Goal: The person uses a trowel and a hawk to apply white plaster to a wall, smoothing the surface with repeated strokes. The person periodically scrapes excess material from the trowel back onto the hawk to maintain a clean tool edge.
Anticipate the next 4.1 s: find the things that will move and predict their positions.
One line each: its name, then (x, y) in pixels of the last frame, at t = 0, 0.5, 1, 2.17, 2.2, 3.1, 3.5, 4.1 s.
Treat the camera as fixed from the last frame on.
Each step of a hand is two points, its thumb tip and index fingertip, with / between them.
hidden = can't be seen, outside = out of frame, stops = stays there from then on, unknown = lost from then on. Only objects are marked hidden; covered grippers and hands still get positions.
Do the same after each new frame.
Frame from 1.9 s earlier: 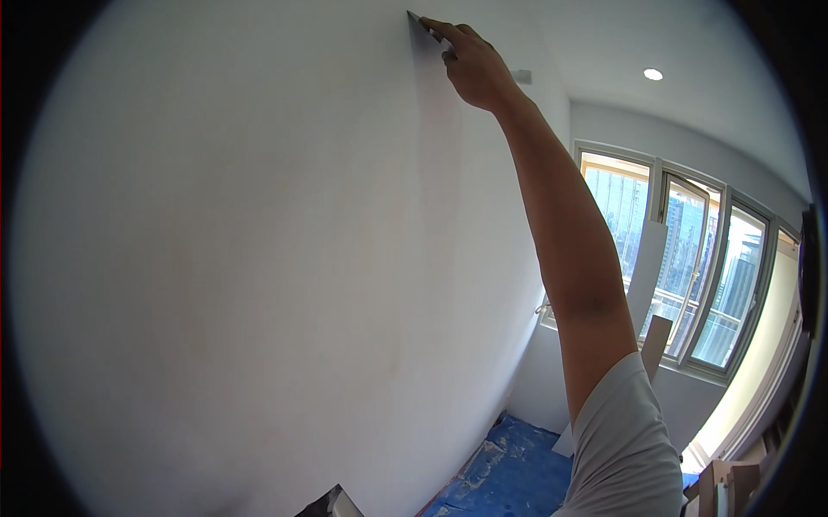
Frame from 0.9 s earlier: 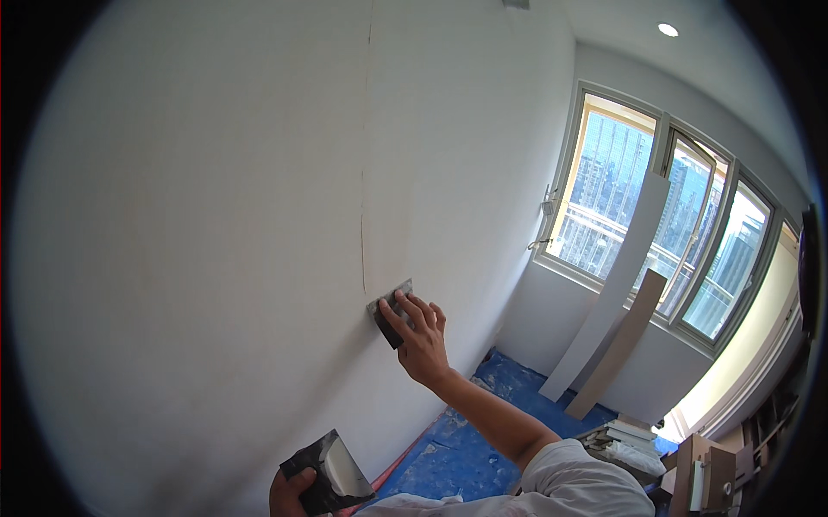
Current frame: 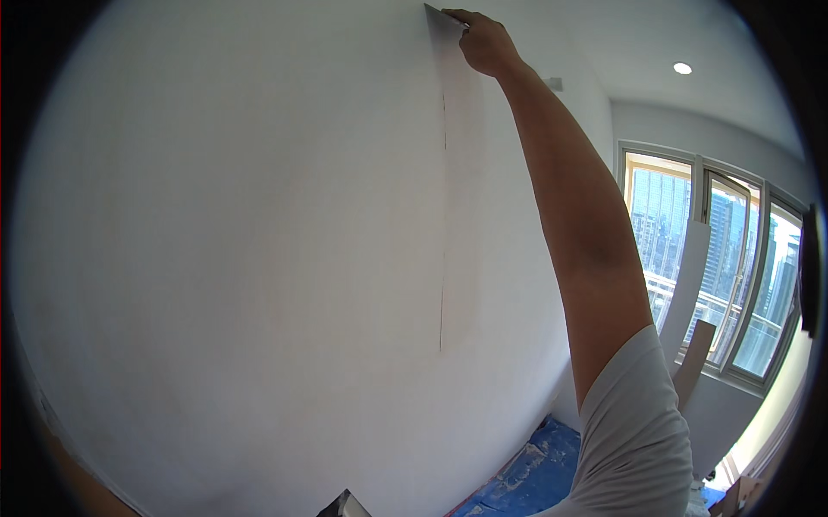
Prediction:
grey metal plaster scraper: (445, 18) (453, 232) (449, 363) (440, 333) (445, 339) (473, 397) (518, 208) (460, 10)
black plaster scraper blade (hawk): (343, 508) (367, 516) outside (370, 475) (370, 467) (405, 430) (391, 440) (368, 477)
left hand: outside/(338, 515) (349, 508)/(359, 500) (348, 510)/(363, 497) (345, 474)/(361, 460) (344, 463)/(361, 449) (394, 415)/(409, 396) (365, 435)/(383, 416) (349, 504)/(360, 495)
right hand: (470, 33)/(446, 13) (483, 255)/(450, 214) (466, 378)/(436, 356) (463, 341)/(433, 316) (465, 349)/(439, 321) (497, 409)/(468, 418) (531, 213)/(504, 204) (483, 20)/(464, 3)

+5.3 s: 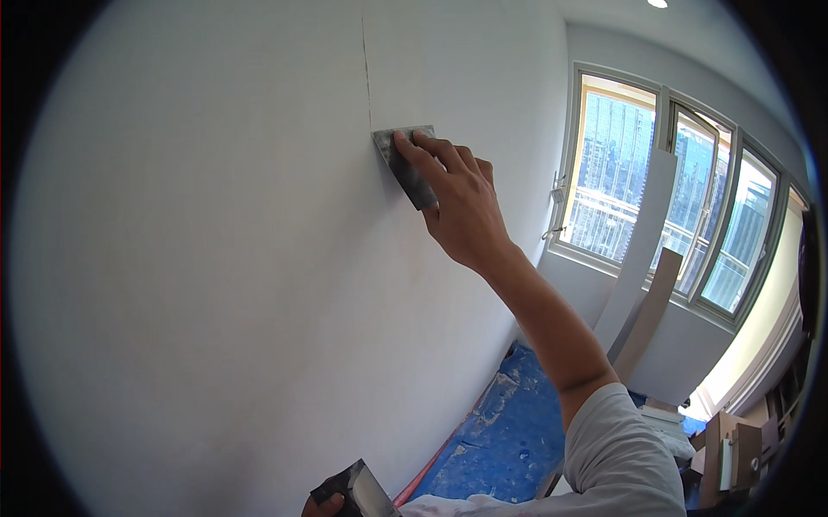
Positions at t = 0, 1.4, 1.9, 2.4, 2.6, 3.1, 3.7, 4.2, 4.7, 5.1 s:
grey metal plaster scraper: (408, 163) outside (367, 47) (399, 340) (402, 373) (436, 431) (448, 456) (510, 132) outside outside
black plaster scraper blade (hawk): (354, 495) (348, 481) (376, 490) (393, 463) (397, 464) (403, 460) (408, 477) (408, 435) (403, 400) (387, 409)
left hand: (334, 490)/(347, 475) (338, 502)/(340, 486) (354, 494)/(358, 479) (366, 469)/(374, 447) (372, 471)/(376, 450) (377, 469)/(385, 438) (426, 494)/(425, 470) (410, 450)/(404, 425) (410, 440)/(404, 416) (391, 442)/(388, 416)
right hand: (431, 198)/(402, 137) outside (418, 63)/(374, 26) (418, 351)/(386, 328) (425, 377)/(397, 359) (439, 436)/(419, 421) (453, 448)/(423, 454) (524, 138)/(499, 109) outside outside

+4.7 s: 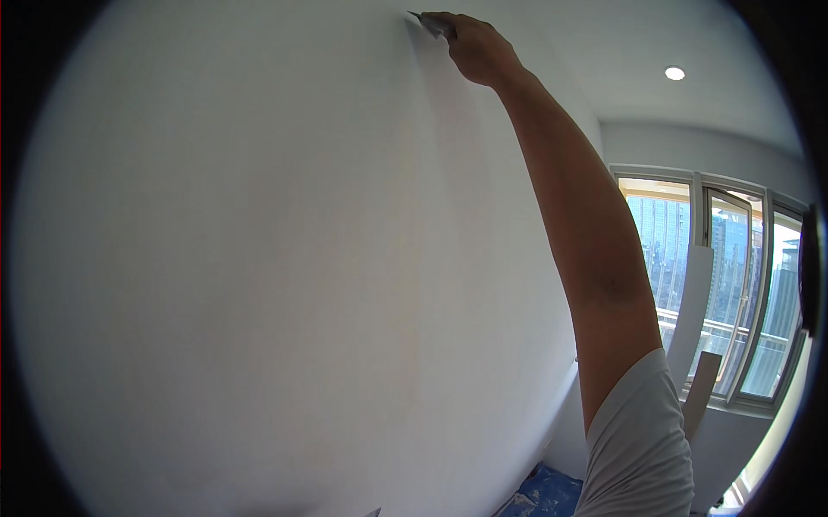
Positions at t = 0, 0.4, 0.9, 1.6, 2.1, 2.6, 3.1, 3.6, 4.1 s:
grey metal plaster scraper: (431, 25) (413, 37) (432, 151) (429, 391) (425, 460) (443, 460) (424, 28) (411, 161) (407, 443)
black plaster scraper blade (hawk): (374, 513) (357, 516) outside outside outside outside outside outside outside
left hand: outside outside outside outside (362, 516)/(378, 506) (342, 512)/(367, 497) outside stops
right hand: (449, 29)/(429, 16) (438, 54)/(444, 41) (464, 178)/(421, 134) (443, 413)/(413, 379) (438, 474)/(422, 444) (456, 465)/(427, 456) (441, 41)/(422, 24) (449, 191)/(412, 145) (429, 464)/(398, 432)

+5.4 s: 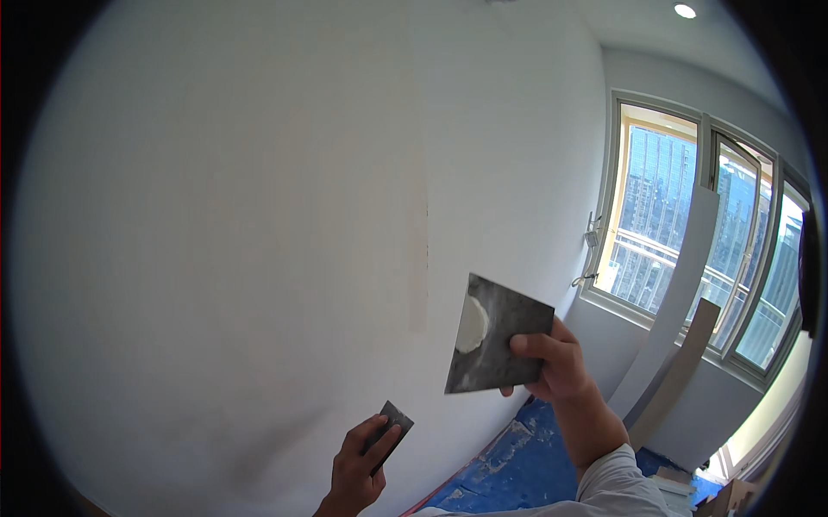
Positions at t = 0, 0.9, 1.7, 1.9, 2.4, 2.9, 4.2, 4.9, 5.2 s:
grey metal plaster scraper: (499, 337) outside (434, 59) (436, 133) (445, 298) (442, 367) outside (429, 353) (448, 404)
black plaster scraper blade (hawk): (387, 433) (390, 423) (392, 435) (390, 438) (386, 449) (391, 443) (356, 475) (368, 474) (375, 460)
left hand: (381, 453)/(398, 431) (384, 451)/(388, 430) (378, 457)/(390, 437) (376, 461)/(387, 442) (375, 470)/(380, 446) (380, 442)/(384, 428) (340, 481)/(349, 464) (345, 471)/(357, 456) (358, 459)/(365, 443)
right hand: (513, 331)/(488, 303) outside (467, 80)/(426, 44) (470, 155)/(429, 111) (458, 318)/(431, 285) (455, 381)/(434, 355) outside (448, 372)/(418, 344) (450, 415)/(440, 382)

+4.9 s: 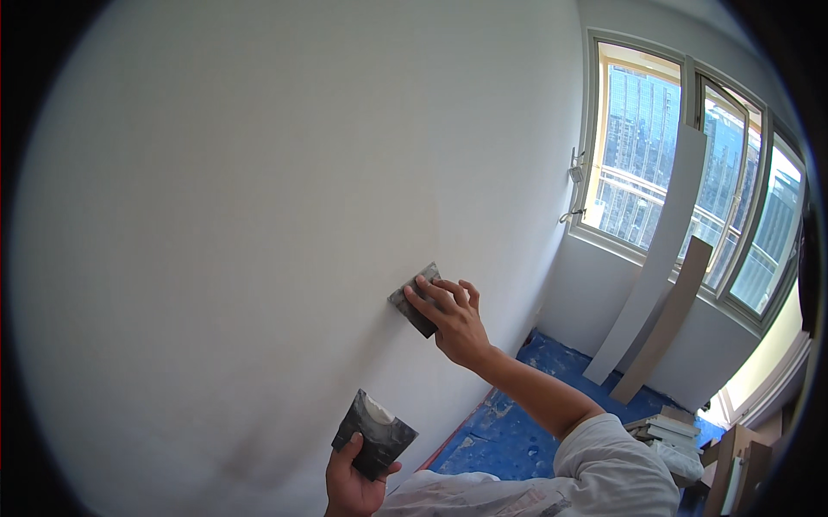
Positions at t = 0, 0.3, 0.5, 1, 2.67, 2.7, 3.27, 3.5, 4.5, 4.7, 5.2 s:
grey metal plaster scraper: (419, 300) (445, 351) (427, 393) (441, 391) (309, 448) (305, 452) (311, 346) (315, 215) (323, 369) (358, 431) (423, 409)
black plaster scraper blade (hawk): (374, 434) (379, 420) (387, 406) (404, 401) (275, 504) (274, 506) (261, 506) (277, 496) (299, 464) (311, 449) (383, 411)
left hand: (351, 434)/(360, 417) (362, 420)/(366, 403) (366, 411)/(372, 390) (405, 429)/(423, 409) (263, 509)/(259, 472) (261, 511)/(256, 473) (245, 513)/(236, 478) (260, 503)/(251, 470) (271, 467)/(283, 440) (290, 447)/(311, 424) (371, 424)/(388, 409)
right hand: (442, 318)/(407, 292) (448, 363)/(434, 329) (432, 407)/(420, 376) (450, 386)/(426, 386) (361, 482)/(304, 483) (358, 484)/(302, 486) (339, 391)/(299, 375) (314, 259)/(293, 217) (353, 423)/(308, 394) (395, 455)/(352, 445) (435, 391)/(409, 397)

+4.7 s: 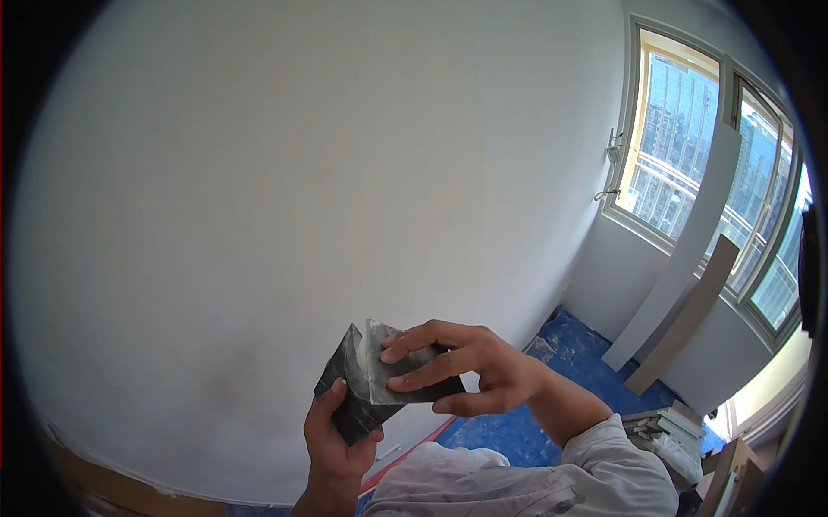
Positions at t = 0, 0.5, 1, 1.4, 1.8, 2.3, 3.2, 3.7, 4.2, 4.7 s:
grey metal plaster scraper: (409, 364) (466, 355) outside outside outside outside (484, 207) (508, 239) outside (474, 5)
black plaster scraper blade (hawk): (352, 386) (429, 352) (440, 335) (436, 335) (449, 323) (437, 342) (413, 370) (416, 371) (406, 360) (404, 377)
left hand: (331, 383)/(355, 361) (414, 366)/(436, 349) (434, 349)/(439, 326) (427, 368)/(425, 347) (437, 357)/(434, 333) (429, 360)/(434, 343) (411, 377)/(417, 359) (412, 384)/(413, 364) (406, 388)/(395, 365) (405, 392)/(395, 368)
right hand: (440, 394)/(404, 377) (480, 338)/(453, 342) outside unknown

